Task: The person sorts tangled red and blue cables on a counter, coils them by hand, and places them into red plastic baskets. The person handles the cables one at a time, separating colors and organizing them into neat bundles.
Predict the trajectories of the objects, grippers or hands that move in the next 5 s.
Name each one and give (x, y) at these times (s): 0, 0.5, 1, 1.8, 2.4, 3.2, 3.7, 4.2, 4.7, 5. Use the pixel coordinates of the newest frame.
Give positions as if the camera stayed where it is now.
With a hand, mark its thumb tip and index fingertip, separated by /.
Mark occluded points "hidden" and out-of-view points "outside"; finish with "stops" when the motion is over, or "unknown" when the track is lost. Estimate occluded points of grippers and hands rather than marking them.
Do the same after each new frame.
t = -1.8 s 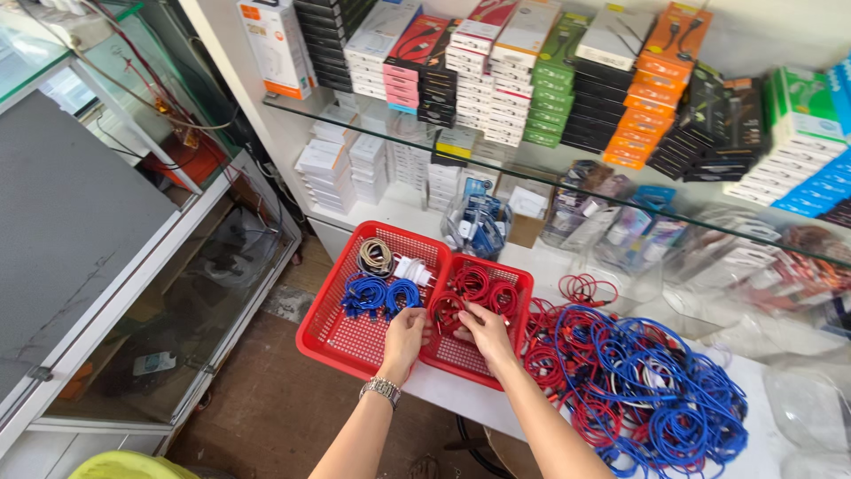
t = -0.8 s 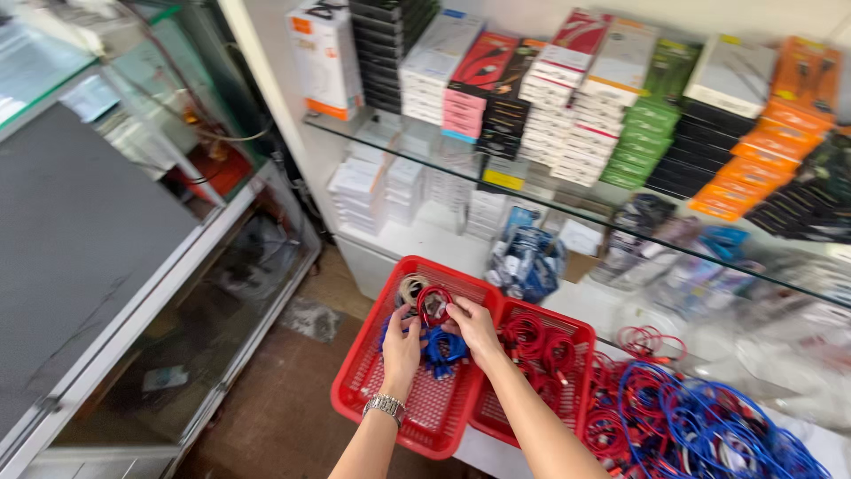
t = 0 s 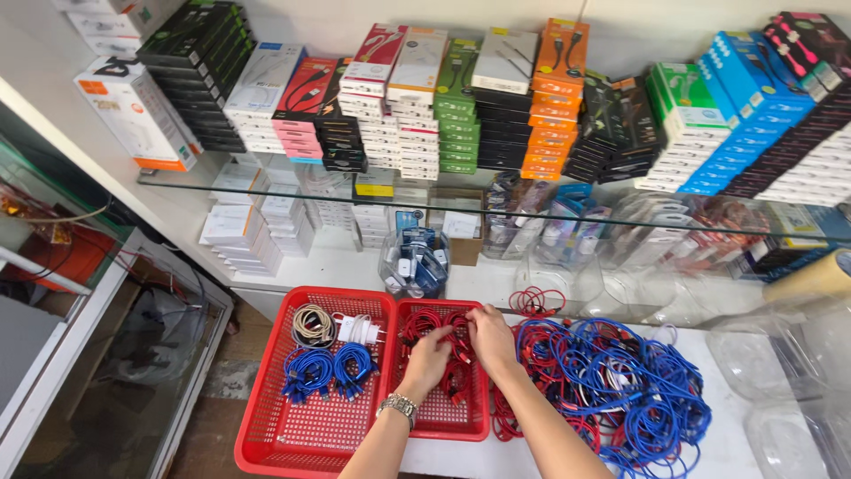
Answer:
long blue cable: (605, 343) (590, 341) (633, 315) (773, 342) (783, 332) (719, 354) (702, 344) (689, 376) (628, 345) (608, 348)
left hand: (444, 342)/(448, 325) (537, 333)/(546, 327) (584, 346)/(592, 342) (643, 372)/(649, 381) (675, 396)/(674, 409) (652, 362)/(641, 355) (692, 387)/(689, 374) (673, 363)/(672, 380) (635, 339)/(650, 356) (607, 315)/(608, 325)
right hand: (470, 322)/(469, 316) (586, 344)/(590, 328) (702, 318)/(691, 311) outside outside (762, 341)/(741, 359) (747, 334)/(739, 338) (704, 397)/(696, 363) (627, 361)/(613, 356) (617, 449)/(584, 452)

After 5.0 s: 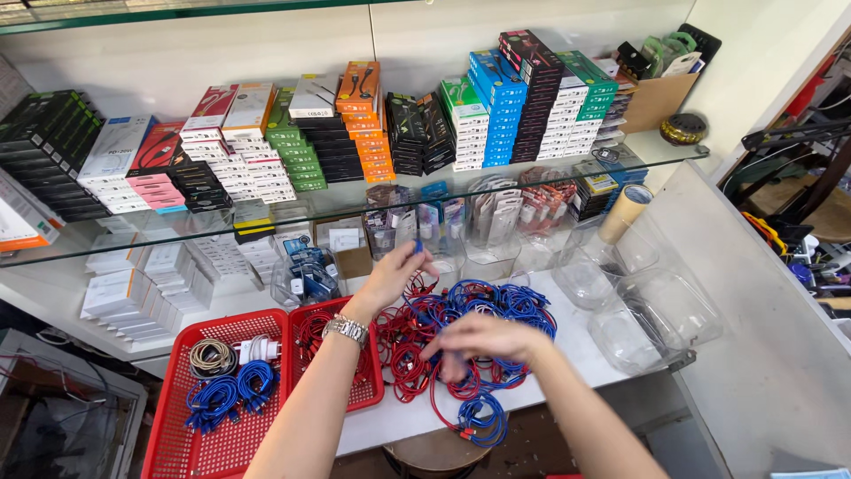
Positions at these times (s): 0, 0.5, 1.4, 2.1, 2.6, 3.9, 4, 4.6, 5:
long blue cable: (425, 273) (464, 281) (451, 259) (447, 246) (461, 258) (430, 319) (425, 322) (417, 325) (398, 329)
left hand: (424, 252)/(432, 261) (452, 263)/(466, 271) (456, 247)/(462, 249) (460, 240)/(460, 244) (438, 241)/(450, 252) (432, 291)/(437, 310) (430, 295)/(435, 311) (414, 314)/(424, 306) (396, 325)/(405, 313)
right hand: (445, 341)/(432, 357) (491, 301)/(483, 307) (480, 327)/(465, 336) (488, 330)/(474, 336) (488, 278)/(475, 279) (444, 301)/(437, 296) (443, 306)/(437, 304) (422, 318)/(414, 305) (407, 321)/(395, 312)

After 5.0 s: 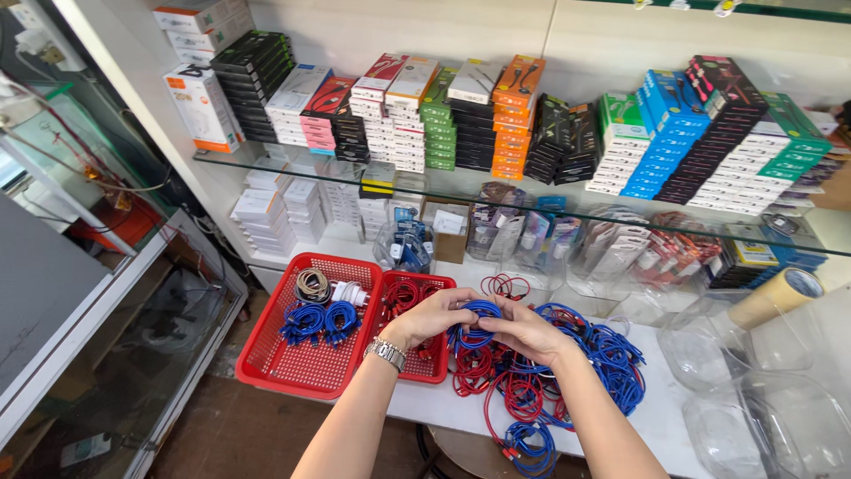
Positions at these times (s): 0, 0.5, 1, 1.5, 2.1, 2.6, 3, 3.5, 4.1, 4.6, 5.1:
long blue cable: (476, 323) (396, 310) (308, 351) (308, 345) (288, 362) stops
loosely looped blue cable: (529, 446) (529, 446) (529, 446) (529, 446) (529, 446) (529, 446) (548, 451) (570, 333) (513, 299) (509, 308) (568, 324)
left hand: (474, 319)/(486, 312) (397, 299)/(388, 288) (285, 359)/(291, 352) (287, 344)/(294, 336) (411, 310)/(420, 308) (514, 371)/(516, 368) (533, 380)/(537, 383) (551, 343)/(556, 337) (483, 280)/(483, 281) (490, 285)/(485, 272) (541, 355)/(541, 326)
right hand: (486, 320)/(475, 307) (407, 315)/(409, 310) (322, 354)/(327, 350) (312, 352)/(324, 346) (427, 312)/(422, 315) (534, 426)/(542, 418) (549, 444)/(559, 429) (576, 339)/(574, 333) (562, 300)/(567, 290) (507, 336)/(508, 334) (570, 293)/(553, 288)

